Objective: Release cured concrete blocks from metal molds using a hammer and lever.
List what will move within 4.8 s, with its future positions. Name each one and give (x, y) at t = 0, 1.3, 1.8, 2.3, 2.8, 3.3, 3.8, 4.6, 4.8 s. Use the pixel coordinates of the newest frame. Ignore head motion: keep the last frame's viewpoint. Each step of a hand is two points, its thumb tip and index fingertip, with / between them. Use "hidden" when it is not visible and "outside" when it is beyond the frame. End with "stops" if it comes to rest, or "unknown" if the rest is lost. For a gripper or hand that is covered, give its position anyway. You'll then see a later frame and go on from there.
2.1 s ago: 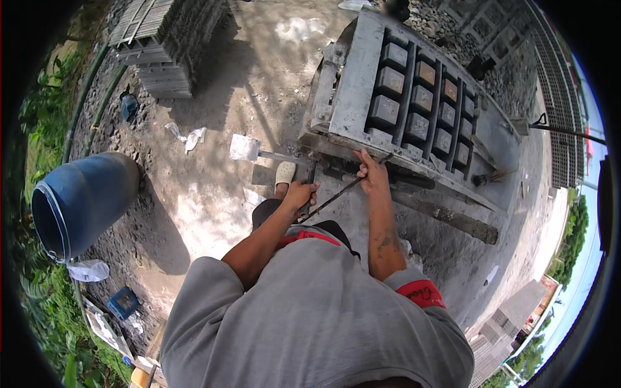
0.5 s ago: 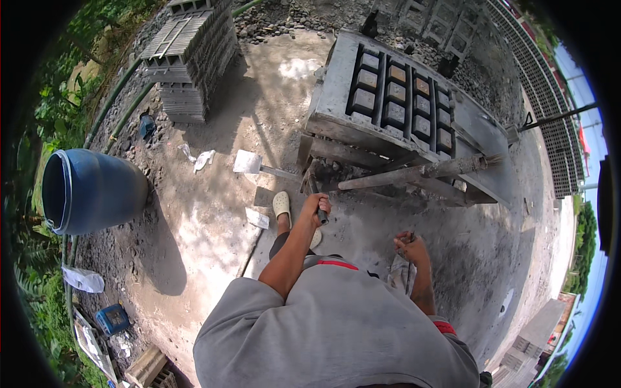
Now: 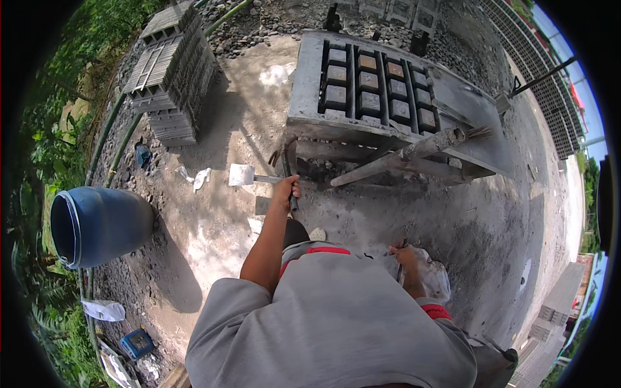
claw hammer with black handle: (288, 175) (271, 159) (297, 165) (408, 232) (424, 263) (392, 278) (378, 271) (393, 263) (401, 266)
thin flat metal bar: (401, 250) (387, 243) (392, 267) (432, 262) (434, 267) (372, 273) (356, 266) (370, 261) (380, 264)
left hand: (298, 177)/(295, 181) (269, 168)/(266, 171) (292, 177)/(288, 179) (392, 236)/(390, 233) (403, 184)/(393, 187) (413, 124)/(418, 122) (372, 94)/(376, 93) (305, 91)/(310, 89) (341, 103)/(345, 97)
right hand: (391, 246)/(391, 246) (384, 232)/(376, 242) (392, 258)/(384, 265) (416, 247)/(424, 238) (421, 257)/(423, 263) (385, 267)/(383, 277) (364, 259)/(362, 268) (380, 252)/(380, 261) (390, 257)/(390, 265)

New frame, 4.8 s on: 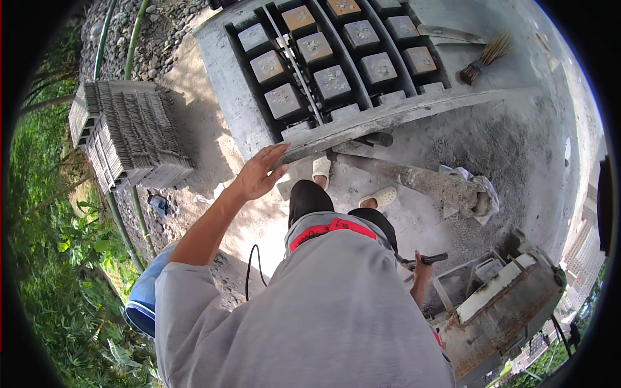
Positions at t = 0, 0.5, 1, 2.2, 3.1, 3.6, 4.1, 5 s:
claw hammer with black handle: (429, 259) (455, 263) (483, 271) (556, 80) (553, 63) (538, 41) (527, 19) (517, 5)
thin flat metal bar: (407, 262) (443, 289) hidden (524, 223) (567, 146) (564, 130) (563, 82) (532, 20)
left hand: (282, 165)/(282, 143) (247, 242)/(238, 224) (490, 289)/(488, 281) (559, 100)/(558, 99) (553, 58)/(555, 61) (540, 38)/(541, 40) (526, 12)/(530, 14) unknown
right hand: (415, 253)/(417, 258) (450, 263)/(450, 267) (468, 264)/(470, 262) (525, 220)/(523, 221) (567, 140)/(566, 137) (559, 126)/(558, 125) (560, 79)/(558, 78) (525, 10)/(524, 10)

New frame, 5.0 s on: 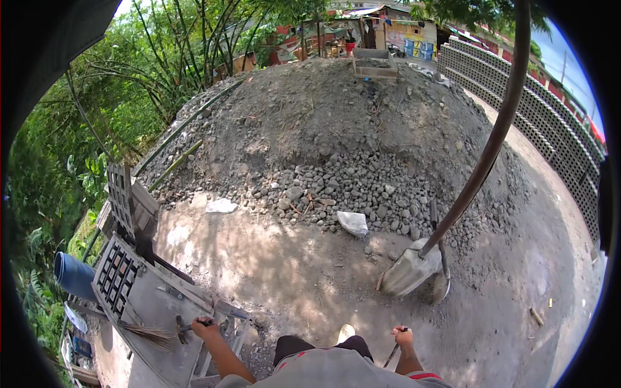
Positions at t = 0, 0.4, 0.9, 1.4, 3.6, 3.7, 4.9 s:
claw hammer with black handle: (194, 325) (199, 333) (186, 338) (189, 339) (174, 360) (174, 360) hidden
thin flat metal bar: (394, 349) (392, 327) (322, 304) (240, 266) outside outside hidden
left hand: (194, 321)/(196, 322) (202, 324)/(204, 327) (191, 335)/(190, 335) (184, 335)/(172, 335) outside outside unknown
right hand: (394, 331)/(393, 330) (382, 318)/(382, 318) (355, 304)/(354, 303) (229, 257)/(233, 261) outside outside outside

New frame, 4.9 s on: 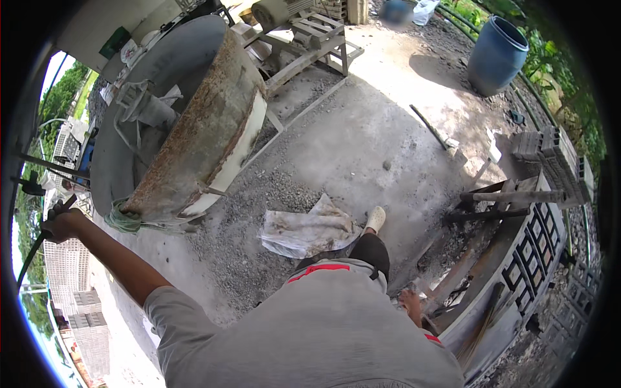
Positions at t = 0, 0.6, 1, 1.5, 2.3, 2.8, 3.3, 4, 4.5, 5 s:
thin flat metal bar: (39, 242) (308, 45) (329, 37) outside outside outside outside outside hidden hidden
left hand: (47, 220)/(51, 214) (278, 54)/(275, 54) (318, 63)/(316, 67) (364, 16)/(361, 19) outside outside outside outside outside (453, 23)/(452, 23)
right hand: (405, 288)/(403, 290) (471, 88)/(471, 91) (445, 82)/(447, 86) (433, 47)/(433, 52) (403, 5)/(402, 7) outside outside outside (392, 5)/(388, 7) (375, 25)/(375, 25)

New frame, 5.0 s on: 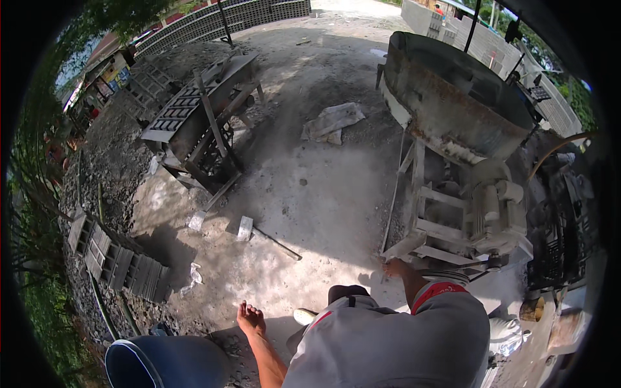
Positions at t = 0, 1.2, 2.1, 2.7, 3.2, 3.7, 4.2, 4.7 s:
left hand: (239, 307)/(244, 304) (271, 119)/(274, 118) (275, 68)/(275, 71) (259, 39)/(259, 42) (247, 38)/(247, 39) (258, 34)/(258, 36) (277, 33)/(276, 34) (276, 40)/(275, 41)
right hand: (383, 265)/(382, 264) (390, 74)/(394, 72) (396, 69)/(401, 66) (288, 51)/(288, 55) (295, 48)/(298, 52) (305, 47)/(306, 48) (299, 36)/(299, 37) (299, 35)/(300, 36)

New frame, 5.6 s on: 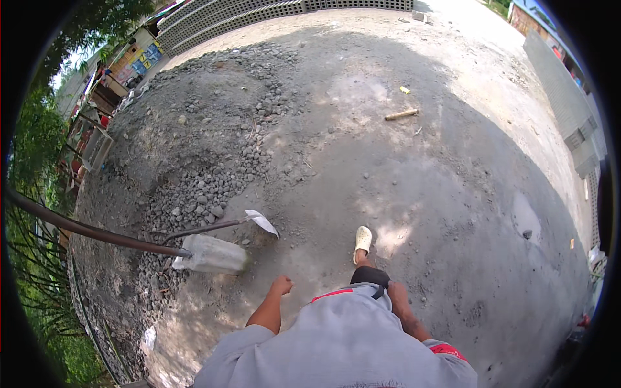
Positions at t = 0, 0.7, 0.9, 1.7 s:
black plastic case: hidden (401, 182) (412, 150) (308, 7)
left hand: (293, 282)/(292, 282) (320, 182)/(318, 184) (322, 149)/(321, 152) (301, 12)/(297, 7)
right hand: (390, 284)/(390, 287) (404, 187)/(401, 181) (417, 152)/(416, 148) (317, 12)/(318, 3)

